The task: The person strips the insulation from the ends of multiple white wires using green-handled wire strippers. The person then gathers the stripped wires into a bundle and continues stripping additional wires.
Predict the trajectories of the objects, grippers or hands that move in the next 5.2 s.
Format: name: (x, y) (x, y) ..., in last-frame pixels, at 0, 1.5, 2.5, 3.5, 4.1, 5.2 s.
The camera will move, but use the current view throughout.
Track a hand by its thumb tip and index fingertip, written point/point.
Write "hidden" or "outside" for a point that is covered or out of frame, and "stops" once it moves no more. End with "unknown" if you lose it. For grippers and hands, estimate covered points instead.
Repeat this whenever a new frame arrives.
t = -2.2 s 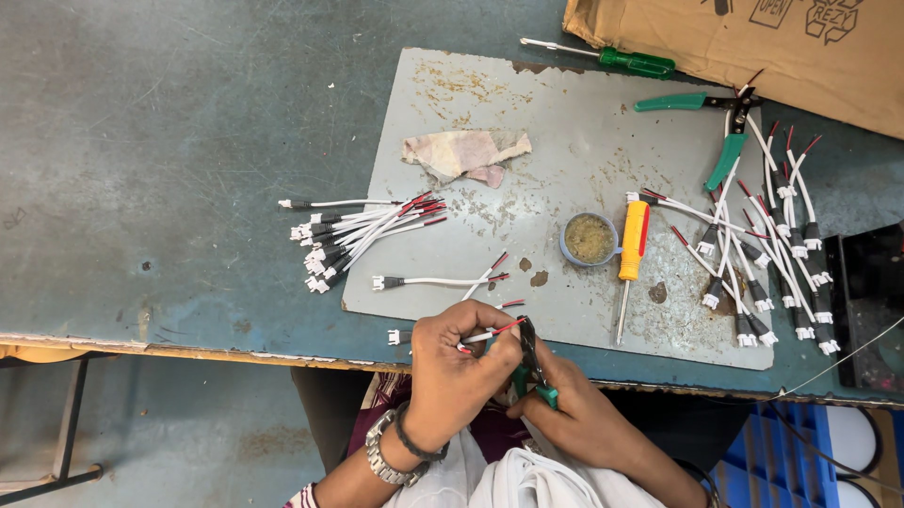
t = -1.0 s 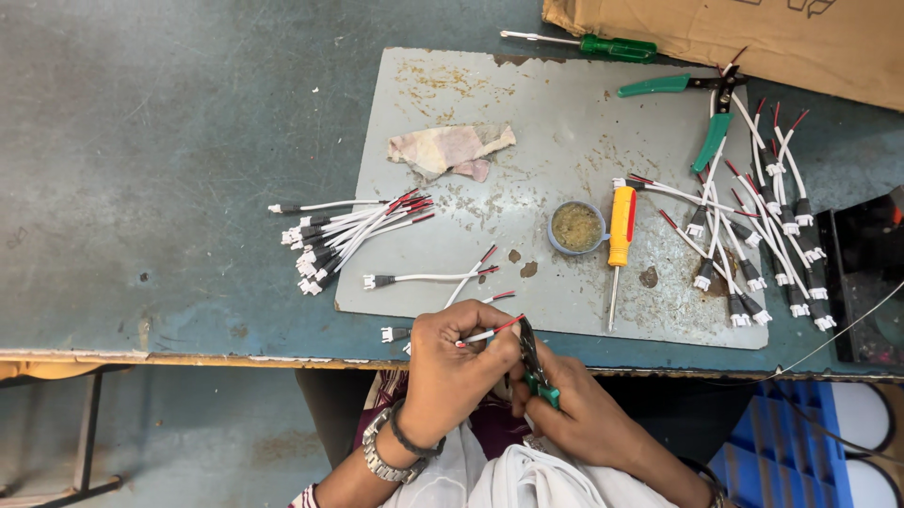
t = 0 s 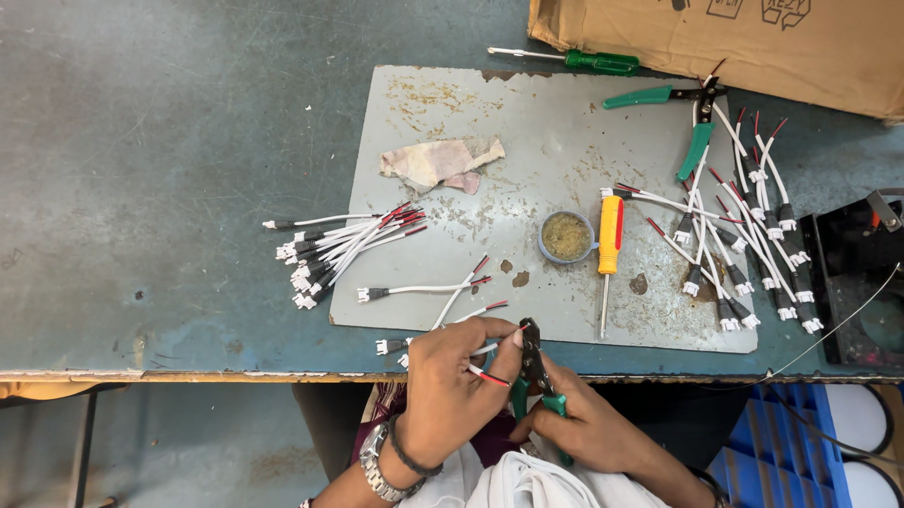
green-handled wire stripper: (534, 375) (533, 381) (543, 359) (537, 368) (536, 370) (528, 377)
white wire with connector: (473, 360) (470, 357) (438, 265) (429, 271) stops
left hand: (518, 337)/(512, 334) (514, 343)/(516, 342) (419, 223)/(438, 208) (497, 327)/(494, 335) (508, 342)/(507, 343) (512, 335)/(508, 335)
right hand: (537, 420)/(512, 350) (532, 414)/(503, 374) (535, 400)/(512, 356) (529, 404)/(507, 361) (528, 406)/(506, 367) (527, 420)/(510, 344)

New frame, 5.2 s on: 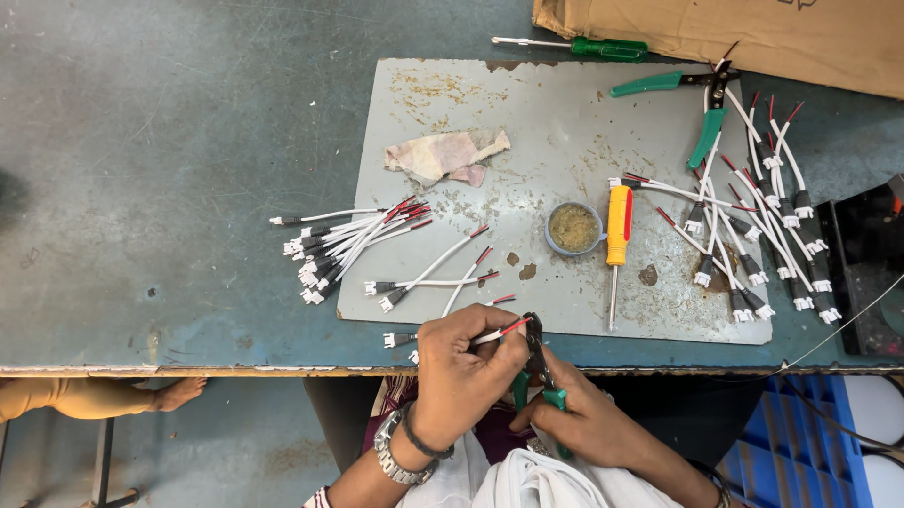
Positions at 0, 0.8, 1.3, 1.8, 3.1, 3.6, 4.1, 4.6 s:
green-handled wire stripper: (537, 371) (539, 370) (541, 375) (543, 367) (537, 372) (535, 375) (539, 361) (548, 356)
white wire with connector: (484, 339) (487, 339) (480, 334) (496, 339) (494, 343) (485, 338) (464, 291) (445, 311)
left hand: (520, 328)/(517, 328) (524, 331)/(526, 335) (519, 325)/(532, 327) (526, 339)/(524, 332) (519, 341)/(515, 333) (514, 327)/(520, 325) (481, 278)/(486, 272) (510, 300)/(510, 284)
right hand: (536, 414)/(519, 338) (536, 406)/(508, 361) (543, 426)/(516, 393) (545, 412)/(518, 347) (537, 406)/(509, 354) (536, 421)/(510, 388) (539, 407)/(511, 368) (544, 404)/(518, 362)

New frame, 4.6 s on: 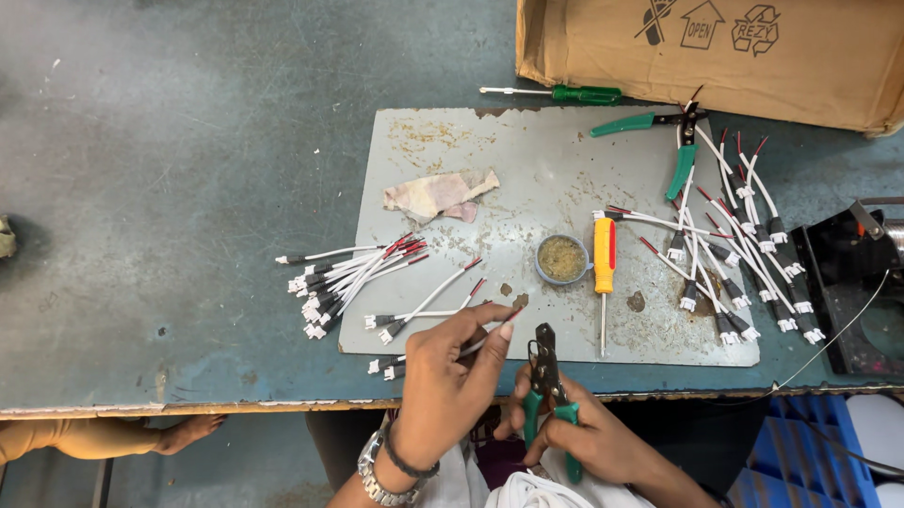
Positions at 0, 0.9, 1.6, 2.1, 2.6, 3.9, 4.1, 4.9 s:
green-handled wire stripper: (547, 385) (540, 403) (533, 407) (535, 406) (536, 406) (541, 402) (556, 387) (560, 384)
white wire with connector: (431, 327) (431, 327) (431, 327) (431, 327) (431, 327) (431, 327) (438, 322) (451, 311)
white wire with connector: (473, 347) (478, 371) (478, 370) (482, 373) (481, 373) (466, 354) (448, 309) (439, 314)
white wire with connector: (452, 326) (452, 326) (452, 326) (452, 326) (452, 326) (452, 326) (447, 322) (437, 311)
white wire with connector: (441, 356) (441, 356) (441, 356) (441, 356) (441, 356) (441, 356) (441, 356) (449, 317)
left hand: (504, 330)/(504, 314) (510, 365)/(511, 375) (505, 367)/(515, 359) (518, 365)/(512, 365) (514, 368)/(512, 373) (492, 346)/(494, 336) (471, 305)/(456, 266) (425, 346)/(433, 307)
right hand: (544, 435)/(517, 392) (542, 448)/(510, 395) (539, 452)/(506, 390) (543, 454)/(513, 372) (541, 447)/(508, 357) (544, 446)/(516, 408) (551, 430)/(525, 390) (553, 425)/(528, 385)

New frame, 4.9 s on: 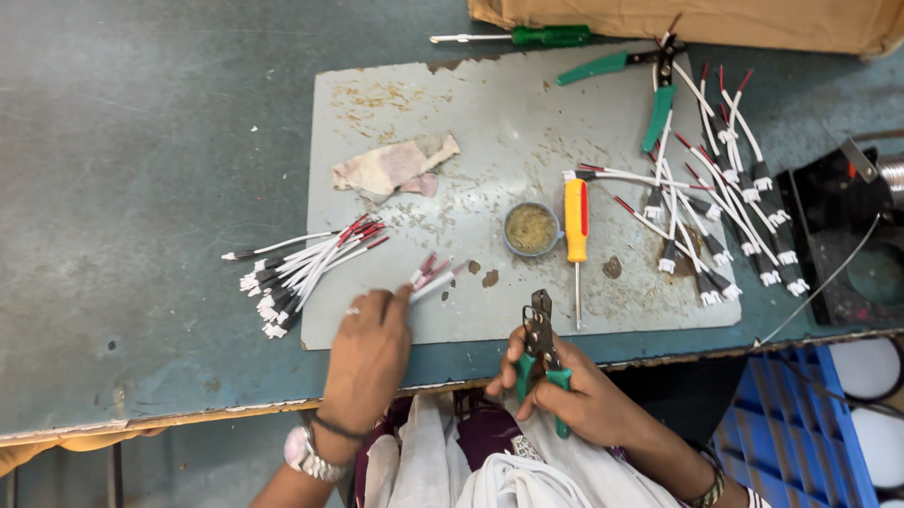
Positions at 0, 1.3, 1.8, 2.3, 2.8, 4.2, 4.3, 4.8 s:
green-handled wire stripper: (541, 351) (742, 384) (653, 330) (633, 336) (696, 333) hidden hidden (615, 405)
bundle of white wires: (307, 271) (307, 271) (307, 271) (325, 252) (317, 291) (332, 312) (341, 321) (400, 305)
white wire with connector: (410, 289) (717, 140) hidden hidden hidden hidden hidden hidden
white wire with connector: (415, 294) (714, 144) hidden hidden hidden hidden hidden hidden
white wire with connector: (412, 291) (709, 141) hidden hidden hidden hidden hidden hidden
white wire with connector: (412, 295) (715, 144) hidden hidden hidden hidden hidden hidden
white wire with connector: (410, 288) (710, 139) hidden hidden hidden hidden hidden hidden
white wire with connector: (420, 295) (730, 145) hidden hidden hidden hidden hidden hidden
left hand: (401, 326)/(404, 284) (750, 151)/(714, 92) (323, 258)/(284, 217) (370, 256)/(341, 223) (318, 261)/(311, 260) (368, 268)/(352, 260) (372, 276)/(359, 274) (432, 278)/(429, 273)
right hand: (536, 392)/(509, 355) (697, 411)/(696, 367) (630, 366)/(615, 325) (613, 374)/(591, 335) (668, 367)/(652, 322) (505, 330)/(490, 295) (513, 323)/(497, 286) (618, 423)/(604, 374)

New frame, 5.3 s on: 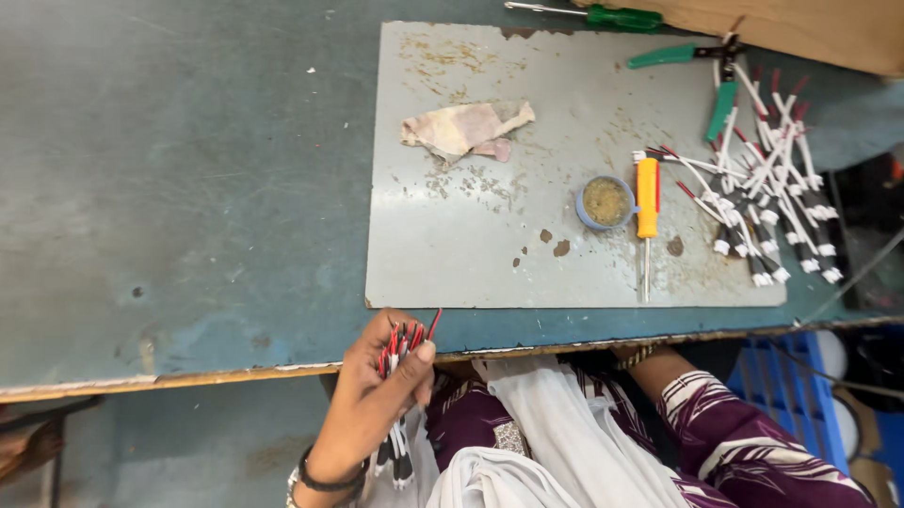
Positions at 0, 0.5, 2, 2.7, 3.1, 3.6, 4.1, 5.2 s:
green-handled wire stripper: hidden hidden hidden (600, 291) (602, 296) (744, 261) (547, 333) (557, 332)
bundle of white wires: (400, 378) (487, 357) (349, 321) (440, 316) (469, 313) (479, 316) (498, 312) (502, 315)
left hand: (429, 345)/(424, 346) (521, 337)/(512, 336) (390, 292)/(387, 287) (485, 288)/(481, 289) (505, 292)/(506, 295) (520, 299)/(516, 306) (545, 298)/(545, 304) (550, 294)/(548, 294)
right hand: (548, 303)/(542, 271) (534, 305)/(521, 273) (438, 260)/(421, 227) (591, 342)/(560, 273) (587, 337)/(559, 282) (683, 307)/(683, 235) (553, 377)/(524, 317) (557, 362)/(529, 293)

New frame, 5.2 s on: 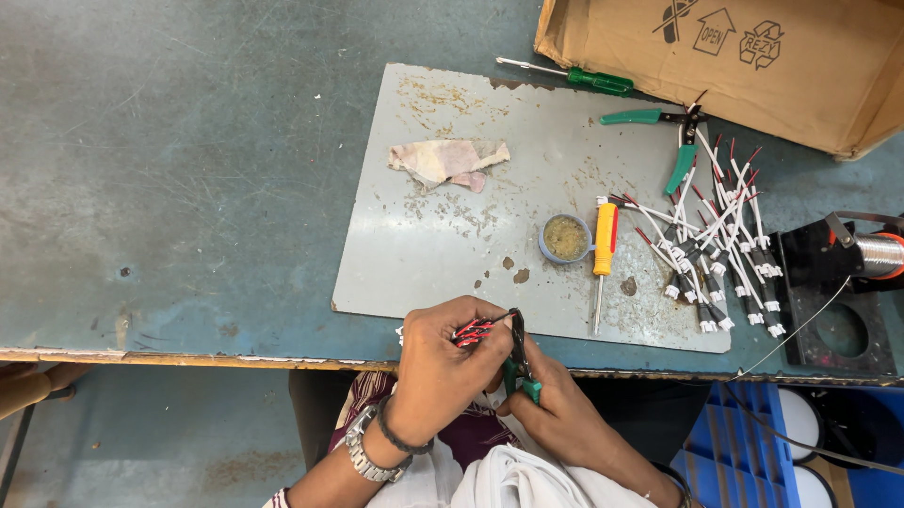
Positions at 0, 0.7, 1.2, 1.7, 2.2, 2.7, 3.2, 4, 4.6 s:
green-handled wire stripper: (518, 364) (507, 361) (499, 371) (503, 369) (508, 367) (508, 369) (512, 365) (510, 368) (523, 358)
bundle of white wires: (459, 337) (448, 337) (439, 340) (445, 339) (451, 338) (450, 340) (450, 341) (452, 334) (456, 305)
left hand: (505, 322)/(505, 323) (493, 321)/(495, 324) (484, 327)/(494, 331) (491, 326)/(499, 327) (501, 326)/(500, 323) (501, 325)/(496, 318) (502, 325)/(497, 321) (500, 321)/(507, 326) (488, 283)/(482, 290)
right hand: (516, 394)/(496, 324) (506, 392)/(478, 335) (496, 414)/(467, 364) (499, 414)/(473, 362) (507, 411)/(487, 340) (512, 412)/(492, 336) (513, 398)/(493, 321) (513, 416)/(484, 368) (519, 404)/(491, 356)

